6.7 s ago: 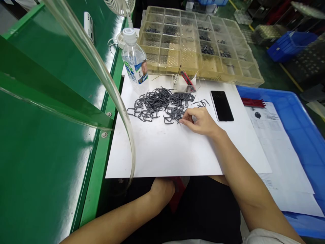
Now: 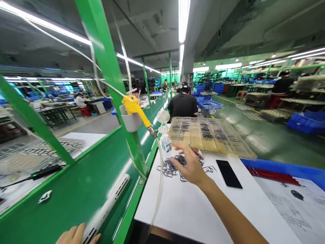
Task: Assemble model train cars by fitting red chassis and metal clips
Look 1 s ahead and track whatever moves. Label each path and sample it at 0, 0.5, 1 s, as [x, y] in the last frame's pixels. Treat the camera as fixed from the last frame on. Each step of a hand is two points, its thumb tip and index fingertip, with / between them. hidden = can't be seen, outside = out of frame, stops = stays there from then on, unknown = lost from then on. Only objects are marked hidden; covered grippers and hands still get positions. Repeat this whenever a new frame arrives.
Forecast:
yellow air blow gun: [136, 110] [180, 40] outside
right hand: [173, 158]/[174, 148] [159, 63]/[163, 74] outside

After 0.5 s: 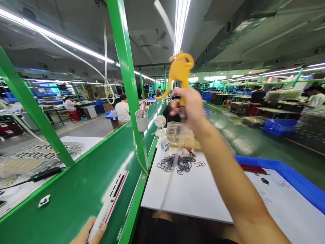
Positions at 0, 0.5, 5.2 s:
white model train car shell with red stripe: hidden [172, 241] outside
yellow air blow gun: [182, 76] outside [145, 120]
right hand: [172, 89]/[173, 94] outside [221, 201]/[213, 198]

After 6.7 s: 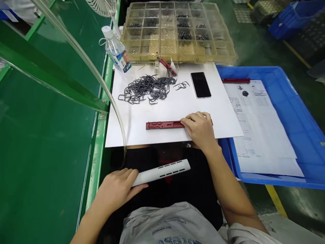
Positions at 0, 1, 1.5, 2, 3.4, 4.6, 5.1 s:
white model train car shell with red stripe: [155, 174] [188, 120] [184, 121] [180, 123] [167, 124] [193, 161] [181, 177]
red train chassis: [178, 125] [189, 127] [184, 127] hidden hidden hidden hidden
left hand: [145, 182]/[135, 181] [164, 124]/[167, 115] [162, 125]/[165, 117] [159, 128]/[161, 120] [188, 128]/[185, 119] [156, 176]/[165, 155] [142, 189]/[151, 172]
right hand: [184, 120]/[181, 123] [218, 123]/[217, 113] [213, 122]/[210, 115] [212, 121]/[208, 114] [193, 128]/[196, 121] [237, 146]/[232, 157] [185, 192]/[183, 160]

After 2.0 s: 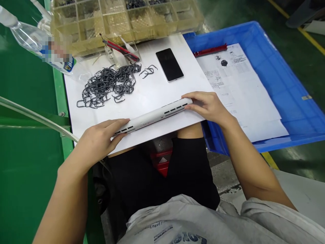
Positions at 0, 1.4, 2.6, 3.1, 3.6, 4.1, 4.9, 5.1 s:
white model train car shell with red stripe: [150, 119] [134, 124] [168, 160] [159, 181] [155, 183] [151, 183] [128, 199] [127, 210]
left hand: [126, 131]/[129, 120] [159, 122]/[156, 111] [130, 188]/[132, 164] [121, 204]/[120, 187] [116, 205]/[116, 186] [105, 205]/[97, 190] [132, 204]/[136, 196] [143, 214]/[145, 204]
right hand: [184, 107]/[180, 99] [170, 119]/[170, 109] [214, 129]/[212, 142] [166, 196]/[159, 160] [160, 191]/[161, 165] [160, 193]/[160, 166] [136, 176]/[137, 149] [124, 172]/[129, 163]

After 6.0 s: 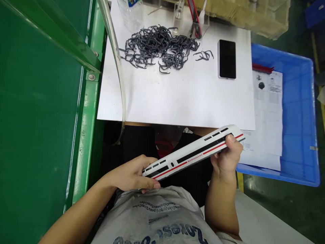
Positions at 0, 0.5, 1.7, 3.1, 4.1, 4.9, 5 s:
white model train car shell with red stripe: [192, 154] [145, 164] [145, 153] [160, 163] [168, 172] [171, 165] [169, 173]
left hand: [163, 189]/[161, 181] [146, 192]/[151, 176] [152, 161]/[157, 143] [161, 186]/[165, 172] [163, 188]/[165, 181] [163, 182]/[165, 167] [154, 192]/[164, 158]
right hand: [227, 131]/[222, 141] [158, 172]/[164, 160] [181, 97]/[185, 95] [182, 165]/[174, 144] [191, 174]/[185, 158] [187, 173]/[187, 144] [205, 167]/[197, 142]

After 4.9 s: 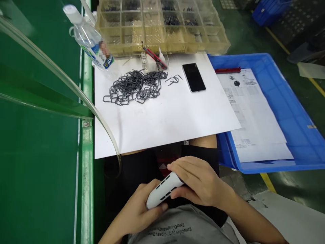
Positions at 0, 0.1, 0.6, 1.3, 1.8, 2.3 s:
white model train car shell with red stripe: [165, 190] [161, 200] [70, 217] [123, 187] [143, 177] [139, 177]
small dark U-shaped clip: hidden hidden hidden [149, 85] [164, 113] [137, 160]
left hand: [164, 210]/[164, 193] [153, 225]/[160, 183] outside/[105, 202] [125, 193]/[135, 180] [145, 190]/[146, 175] [150, 190]/[152, 179]
right hand: [173, 198]/[168, 168] [184, 188]/[178, 163] [148, 182]/[150, 171] [148, 84]/[148, 87] [162, 115]/[159, 112] [144, 163]/[131, 158]

